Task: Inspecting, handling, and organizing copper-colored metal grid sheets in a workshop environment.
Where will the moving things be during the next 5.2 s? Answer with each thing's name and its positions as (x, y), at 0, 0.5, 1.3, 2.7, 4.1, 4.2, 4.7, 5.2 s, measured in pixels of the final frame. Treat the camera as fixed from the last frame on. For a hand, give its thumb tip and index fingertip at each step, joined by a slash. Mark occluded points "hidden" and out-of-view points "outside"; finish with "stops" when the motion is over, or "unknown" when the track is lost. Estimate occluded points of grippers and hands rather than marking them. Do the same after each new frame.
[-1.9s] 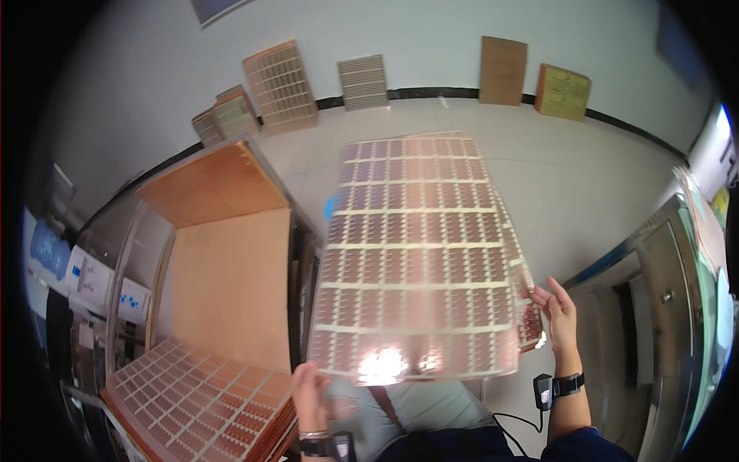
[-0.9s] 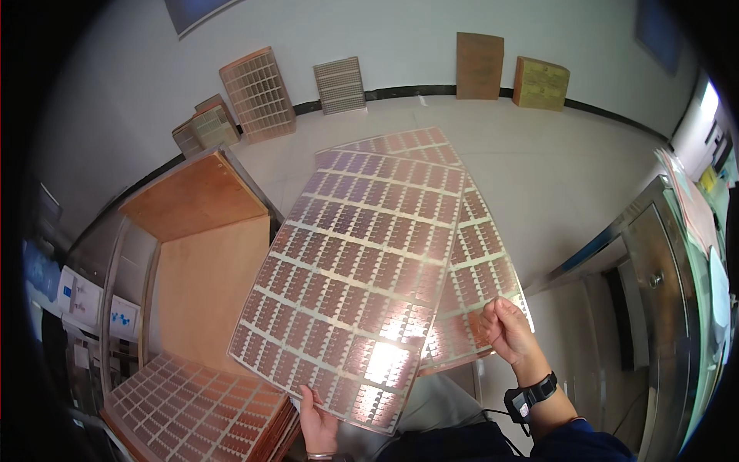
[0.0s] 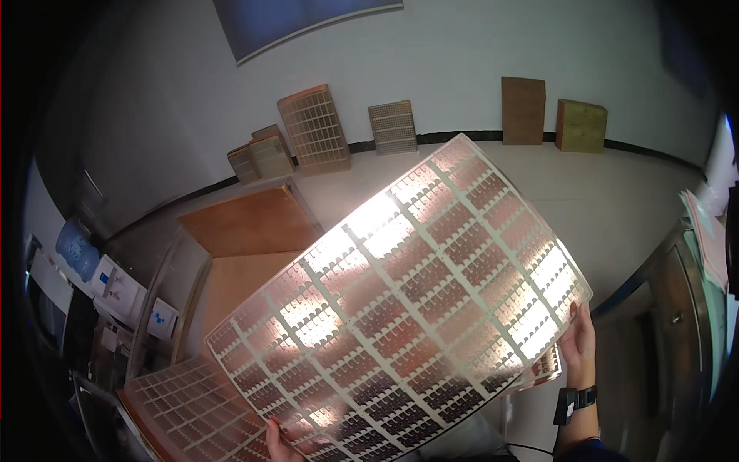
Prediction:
copper-colored grid sheet: (402, 303) (424, 301) (439, 387) (355, 258) (355, 253) (353, 262) (386, 240) (421, 239)
left hand: (270, 422)/(283, 423) (268, 418)/(283, 412) (229, 397)/(229, 381) (334, 391)/(377, 367) (294, 390)/(297, 380) (282, 395)/(286, 385) (280, 405)/(289, 396) (292, 401)/(291, 387)
right hand: (582, 304)/(572, 289) (599, 320)/(592, 303) (618, 243)/(612, 237) (495, 291)/(481, 282) (524, 281)/(505, 281) (522, 288)/(505, 287) (546, 254)/(527, 258) (545, 266)/(522, 262)

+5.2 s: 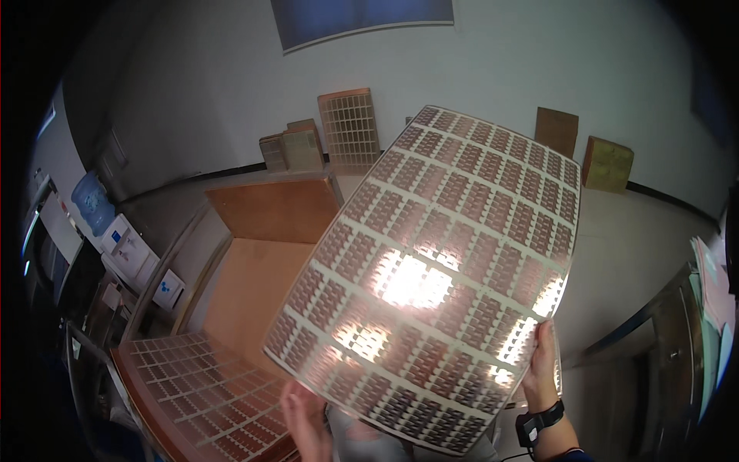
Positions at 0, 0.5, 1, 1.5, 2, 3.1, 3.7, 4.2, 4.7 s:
copper-colored grid sheet: (439, 271) (433, 261) (428, 250) (428, 261) (416, 256) (435, 265) stops
left hand: (290, 396)/(291, 382) (294, 393)/(314, 395) (288, 389)/(302, 378) (288, 387)/(306, 388) (287, 385)/(301, 376) (271, 379)/(300, 377) (247, 377)/(251, 367) (245, 376)/(248, 364) (240, 374)/(247, 363)
right hand: (546, 321)/(526, 312) (495, 388)/(487, 360) (502, 385)/(492, 367) (504, 384)/(497, 376) (530, 380)/(521, 352) (622, 230)/(598, 169) (621, 214)/(600, 149) (627, 191)/(604, 147) (633, 188)/(610, 148)

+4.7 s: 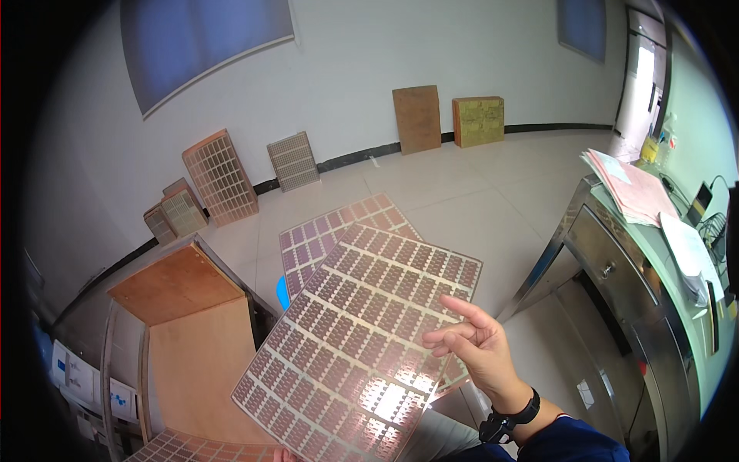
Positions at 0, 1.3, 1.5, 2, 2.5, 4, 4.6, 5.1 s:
copper-colored grid sheet: (360, 337) (344, 349) (344, 349) (344, 349) (344, 349) (344, 349) (353, 354) (353, 354)
left hand: (286, 458)/(281, 450) (340, 441)/(343, 431) (361, 440)/(363, 423) (381, 434)/(386, 406) (384, 434)/(384, 405) (359, 439)/(360, 423) (304, 458)/(300, 447) (287, 453)/(290, 448)
right hand: (448, 334)/(443, 298) (407, 388)/(378, 362) (403, 397)/(373, 367) (408, 395)/(381, 360) (415, 396)/(388, 359) (410, 396)/(392, 354) (468, 324)/(452, 304) (471, 323)/(468, 305)

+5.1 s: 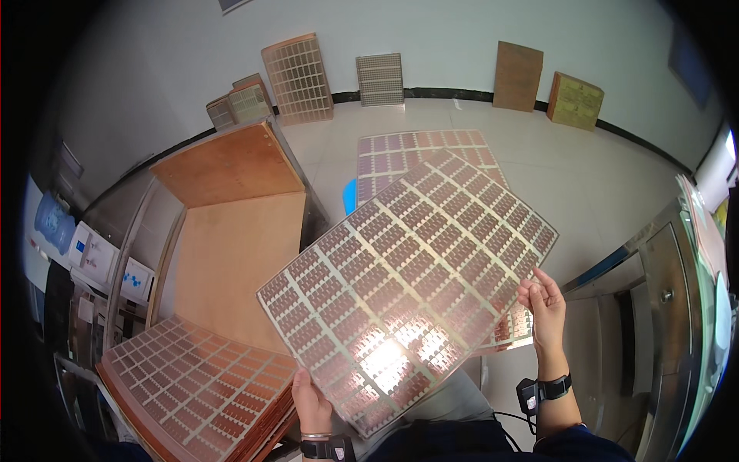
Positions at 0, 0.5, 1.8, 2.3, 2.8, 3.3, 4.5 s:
copper-colored grid sheet: (404, 280) (378, 259) (416, 286) (363, 270) (351, 221) (344, 231) (340, 241)
left hand: (303, 366)/(307, 361) (250, 371)/(260, 364) (207, 346)/(224, 338) (284, 347)/(304, 328) (333, 371)/(365, 347) (287, 379)/(307, 360) (267, 377)/(284, 361)
right hand: (533, 288)/(535, 269) (571, 234)/(578, 214) (602, 250)/(595, 230) (549, 256)/(531, 252) (475, 284)/(459, 274) (458, 333)/(446, 327) (452, 357)/(438, 359)

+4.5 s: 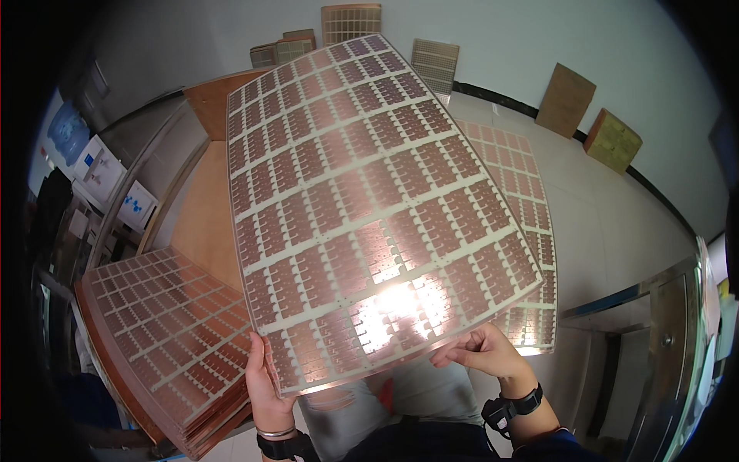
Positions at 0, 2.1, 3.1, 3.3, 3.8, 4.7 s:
copper-colored grid sheet: (364, 208) (375, 188) (334, 173) (313, 192) (444, 207) (546, 212)
left hand: (252, 333)/(275, 319) (258, 329)/(277, 328) (277, 351)/(272, 323) (255, 371)/(234, 341) (243, 355)/(251, 328) (229, 330)/(248, 332)
right hand: (451, 354)/(435, 354) (534, 289)/(521, 269) (467, 297)/(452, 283) (494, 277)/(470, 274) (565, 306)/(559, 278) (618, 340)/(618, 300)

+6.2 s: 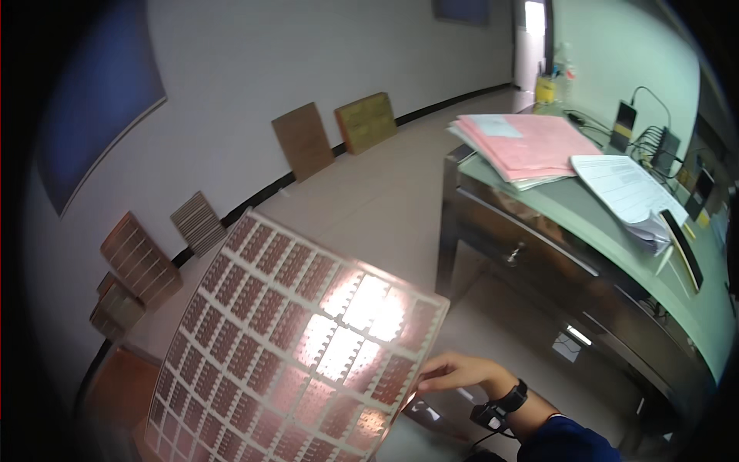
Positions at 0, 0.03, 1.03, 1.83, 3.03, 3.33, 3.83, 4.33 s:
copper-colored grid sheet: (289, 358) (286, 357) (316, 392) (303, 398) stops
white pen-shaped tool: (664, 260) (664, 260) hidden outside outside outside outside outside
right hand: (423, 388)/(404, 380) (422, 391)/(402, 385) (664, 262)/(663, 258) outside (381, 459)/(356, 411) (391, 460)/(363, 411) (394, 458)/(369, 411) (395, 457)/(374, 409)

